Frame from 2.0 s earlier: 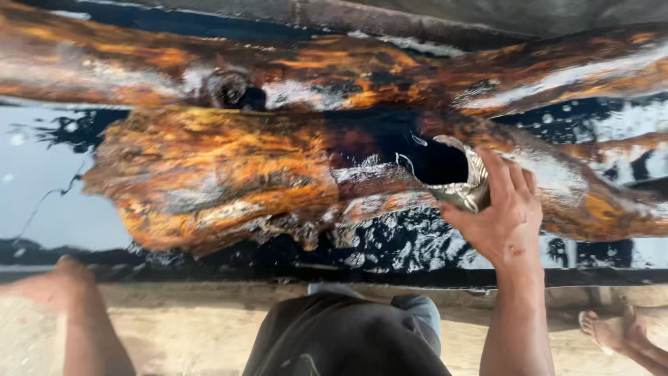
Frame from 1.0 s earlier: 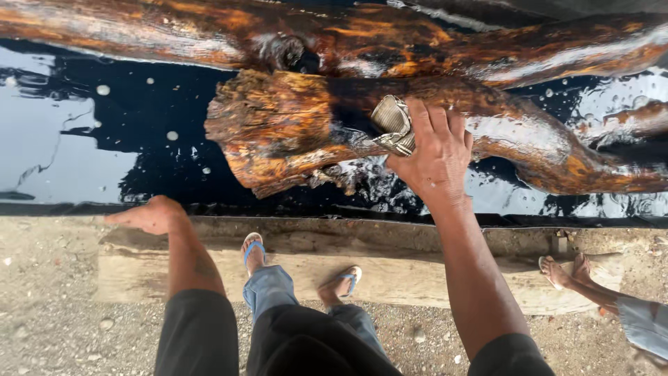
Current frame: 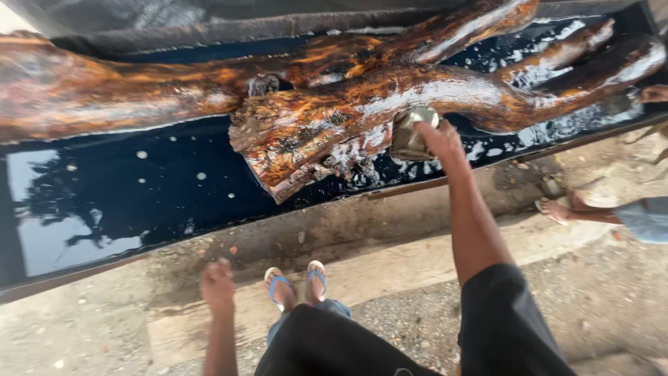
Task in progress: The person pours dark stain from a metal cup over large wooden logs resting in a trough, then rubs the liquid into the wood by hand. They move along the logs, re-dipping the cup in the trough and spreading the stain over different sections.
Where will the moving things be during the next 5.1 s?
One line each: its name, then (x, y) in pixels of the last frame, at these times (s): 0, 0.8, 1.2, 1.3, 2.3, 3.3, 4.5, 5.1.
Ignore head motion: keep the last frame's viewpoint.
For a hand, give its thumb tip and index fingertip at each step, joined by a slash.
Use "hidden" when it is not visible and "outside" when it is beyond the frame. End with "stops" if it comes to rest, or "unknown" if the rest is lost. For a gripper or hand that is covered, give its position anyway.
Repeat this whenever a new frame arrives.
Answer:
dented metal cup: (414, 134) (220, 224) (199, 193) (184, 196) (137, 193) (8, 107) (102, 171) (169, 205)
left hand: (220, 255)/(210, 251) (250, 236)/(217, 220) (219, 205)/(188, 186) (199, 207)/(163, 187) (156, 204)/(119, 194) (41, 128)/outside (110, 196)/(79, 167) (180, 220)/(152, 198)
right hand: (410, 130)/(431, 127) (251, 258)/(244, 214) (335, 146)/(343, 133) (355, 111)/(370, 102) (356, 109)/(382, 101) (344, 124)/(370, 112) (319, 122)/(349, 112) (333, 123)/(361, 110)

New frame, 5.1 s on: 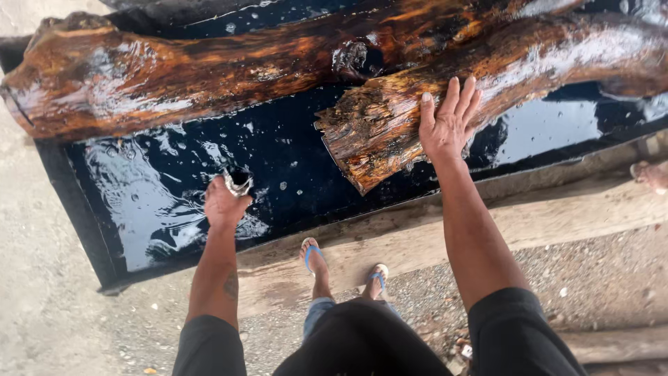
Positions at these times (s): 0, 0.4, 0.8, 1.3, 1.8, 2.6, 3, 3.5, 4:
dented metal cup: (238, 183) (284, 163) (313, 126) (323, 127) (279, 171) (310, 172) (320, 177) (226, 193) (244, 135)
left hand: (250, 198)/(222, 176) (295, 184)/(261, 154) (310, 159)/(284, 107) (317, 161)/(303, 104) (278, 198)/(258, 158) (307, 195)/(292, 165) (314, 204)/(300, 168) (239, 209)/(208, 179) (252, 159)/(221, 120)
right hand: (422, 95)/(455, 75) (418, 88)/(451, 69) (400, 83)/(435, 61) (394, 101)/(427, 57) (405, 98)/(445, 57) (436, 100)/(472, 54) (425, 97)/(466, 51) (414, 105)/(453, 60) (391, 109)/(430, 70)

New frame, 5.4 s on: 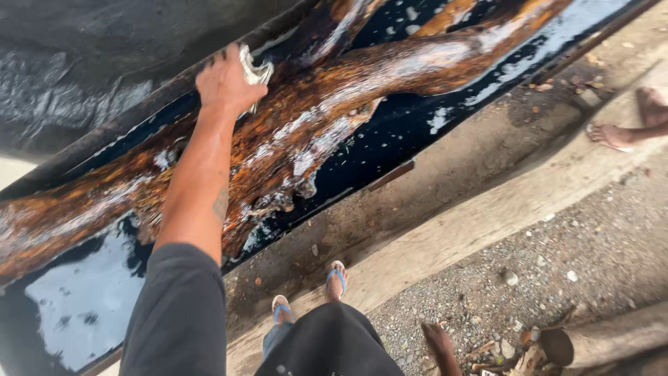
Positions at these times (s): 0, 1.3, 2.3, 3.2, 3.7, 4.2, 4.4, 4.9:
dented metal cup: (254, 71) (362, 154) (386, 143) (305, 128) (337, 112) (386, 139) (403, 140) (379, 154)
left hand: (262, 90)/(232, 47) (306, 186)/(278, 159) (263, 201)/(213, 156) (258, 189)/(229, 142) (230, 193)/(204, 143) (304, 151)/(267, 104) (305, 151)/(265, 110) (297, 167)/(257, 129)
right hand: (413, 309)/(421, 316) (362, 180)/(379, 144) (390, 160)/(385, 126) (311, 142)/(303, 104) (352, 124)/(347, 89) (391, 148)/(395, 114) (409, 154)/(402, 120) (387, 165)/(374, 136)

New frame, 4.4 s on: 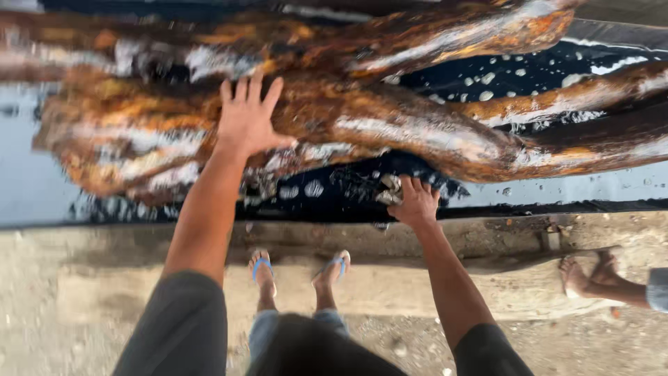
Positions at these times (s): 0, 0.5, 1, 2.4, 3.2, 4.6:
dented metal cup: (391, 190) (362, 188) (360, 163) (382, 190) (387, 185) (486, 67)
left hand: (294, 144)/(279, 77) (276, 155)/(259, 91) (290, 152)/(273, 92) (272, 157)/(249, 97) (278, 157)/(257, 98) (275, 165)/(257, 107)
right hand: (389, 206)/(402, 171) (363, 202)/(368, 168) (354, 181)/(384, 154) (381, 211)/(401, 186) (384, 206)/(409, 173) (478, 70)/(513, 60)

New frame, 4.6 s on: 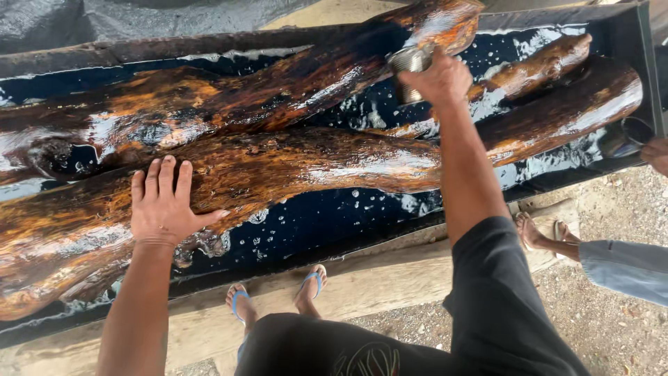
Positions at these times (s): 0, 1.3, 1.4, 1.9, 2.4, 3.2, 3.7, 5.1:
dented metal cup: (411, 73) (341, 216) (342, 211) (328, 211) (402, 154) (207, 173) (318, 187) (364, 241)
left hand: (220, 216)/(185, 163) (239, 200)/(203, 143) (241, 199)/(206, 142) (245, 200)/(210, 144) (259, 185)/(227, 129) (144, 210)/(112, 168) (161, 297)/(118, 280) (123, 306)/(114, 299)
right hand: (404, 78)/(436, 62) (349, 235)/(356, 198) (347, 229)/(352, 193) (336, 230)/(340, 195) (400, 178)/(427, 138) (212, 186)/(209, 136) (316, 204)/(342, 161) (359, 260)/(391, 237)

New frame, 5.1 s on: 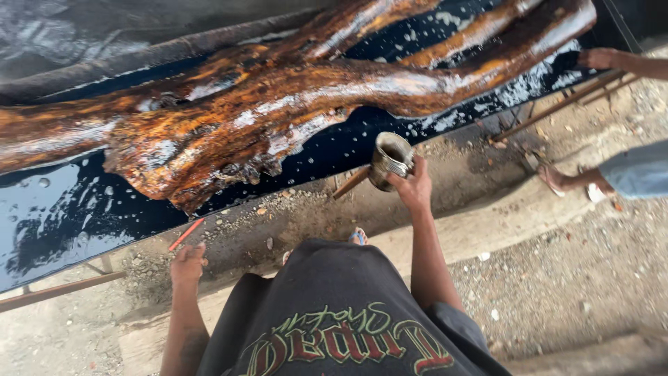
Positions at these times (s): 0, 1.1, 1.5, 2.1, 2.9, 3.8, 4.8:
dented metal cup: (390, 161) (355, 158) (374, 149) (353, 158) (358, 124) (370, 156) (391, 130)
left hand: (208, 237)/(198, 239) (252, 107)/(235, 92) (247, 101)/(226, 95) (240, 115)/(220, 108) (238, 115)/(222, 107) (237, 120)/(221, 112) (266, 110)/(245, 99)
right hand: (388, 175)/(412, 155) (353, 175)/(373, 144) (383, 160)/(381, 134) (358, 173)/(362, 146) (370, 123)/(365, 130) (376, 168)/(376, 144) (389, 142)/(406, 119)

